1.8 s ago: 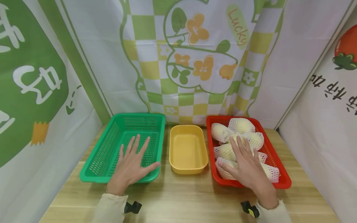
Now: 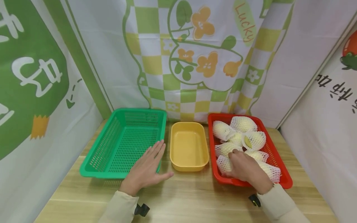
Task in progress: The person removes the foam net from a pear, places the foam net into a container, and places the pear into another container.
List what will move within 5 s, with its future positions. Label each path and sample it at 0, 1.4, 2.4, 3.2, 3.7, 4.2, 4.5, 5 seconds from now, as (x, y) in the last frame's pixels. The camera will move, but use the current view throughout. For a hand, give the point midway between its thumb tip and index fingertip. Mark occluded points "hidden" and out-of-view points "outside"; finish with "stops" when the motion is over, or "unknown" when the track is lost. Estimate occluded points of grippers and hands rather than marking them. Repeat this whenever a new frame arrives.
yellow pear: (227, 167) (227, 166) (227, 159) (223, 154) (206, 161) (190, 178) (184, 187) (181, 194)
white foam net: (225, 165) (224, 166) (226, 159) (222, 154) (205, 161) (189, 178) (183, 187) (179, 195)
right hand: (220, 168) (218, 165) (220, 161) (213, 155) (202, 162) (188, 177) (181, 186) (178, 193)

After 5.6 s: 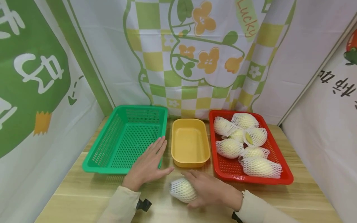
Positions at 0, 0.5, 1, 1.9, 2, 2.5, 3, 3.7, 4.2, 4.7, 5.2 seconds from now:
yellow pear: (185, 190) (189, 190) (187, 189) (187, 188) (187, 188) (187, 188) (186, 188) (183, 189) (180, 188) (175, 188) (173, 188)
white foam net: (184, 190) (188, 189) (187, 189) (190, 188) (191, 188) (190, 188) (189, 189) (186, 189) (185, 189) (188, 191) (199, 187)
left hand: (165, 153) (173, 166) (165, 185) (180, 183) (181, 182) (181, 184) (176, 186) stops
right hand: (180, 187) (184, 186) (185, 185) (181, 184) (180, 184) (181, 185) (184, 186) (183, 186) (185, 185) (189, 190) (199, 183)

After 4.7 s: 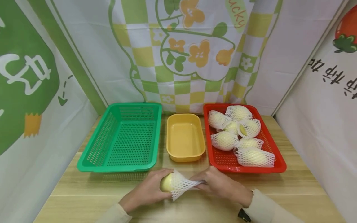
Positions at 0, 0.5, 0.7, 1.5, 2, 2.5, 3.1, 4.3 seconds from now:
white foam net: (184, 185) (194, 180) (195, 176) (190, 139) (186, 141) stops
right hand: (185, 184) (195, 177) (196, 173) (189, 137) (189, 138) (185, 142) (182, 136) (194, 144)

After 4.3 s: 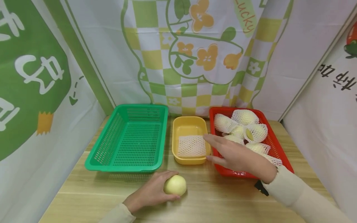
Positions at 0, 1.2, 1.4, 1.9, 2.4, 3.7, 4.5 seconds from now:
yellow pear: (175, 186) (178, 190) (175, 189) (151, 158) (145, 149) (150, 157) hidden
left hand: (175, 183) (177, 187) (174, 186) (151, 159) (144, 153) (148, 157) (162, 151)
right hand: (200, 146) (203, 158) stops

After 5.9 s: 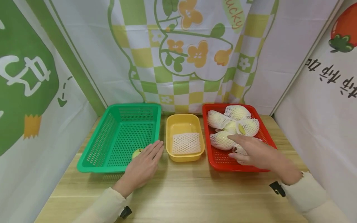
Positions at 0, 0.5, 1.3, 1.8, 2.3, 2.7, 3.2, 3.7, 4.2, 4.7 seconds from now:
yellow pear: (254, 157) (254, 157) (250, 155) (249, 155) (248, 149) (243, 140) (219, 141) (194, 167) (182, 184) (183, 183)
white foam net: (243, 157) (243, 157) (244, 154) (242, 154) (242, 150) (238, 140) (216, 143) (191, 167) (179, 184) (179, 182)
left hand: (156, 153) (156, 153) (156, 153) (156, 153) (156, 153) (157, 153) (157, 154) (157, 154) (157, 154) (163, 161)
right hand: (222, 146) (243, 149) (241, 155) (240, 155) (238, 150) (232, 141) (209, 143) (188, 165) (176, 182) (178, 182)

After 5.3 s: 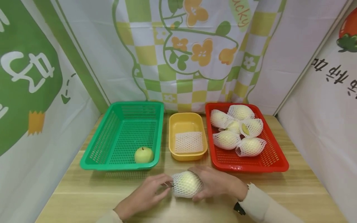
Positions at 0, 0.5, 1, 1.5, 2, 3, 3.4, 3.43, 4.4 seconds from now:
yellow pear: (189, 184) (188, 184) (186, 184) (182, 183) (181, 183) (170, 181) stops
white foam net: (187, 185) (188, 184) (190, 184) (187, 183) (187, 183) (187, 183) (191, 182) (192, 182) (191, 148)
left hand: (168, 184) (175, 179) (179, 178) (176, 179) (176, 179) (170, 179) stops
right hand: (185, 183) (183, 182) (183, 182) (182, 182) (181, 183) (186, 182) (190, 182) (191, 181) (188, 146)

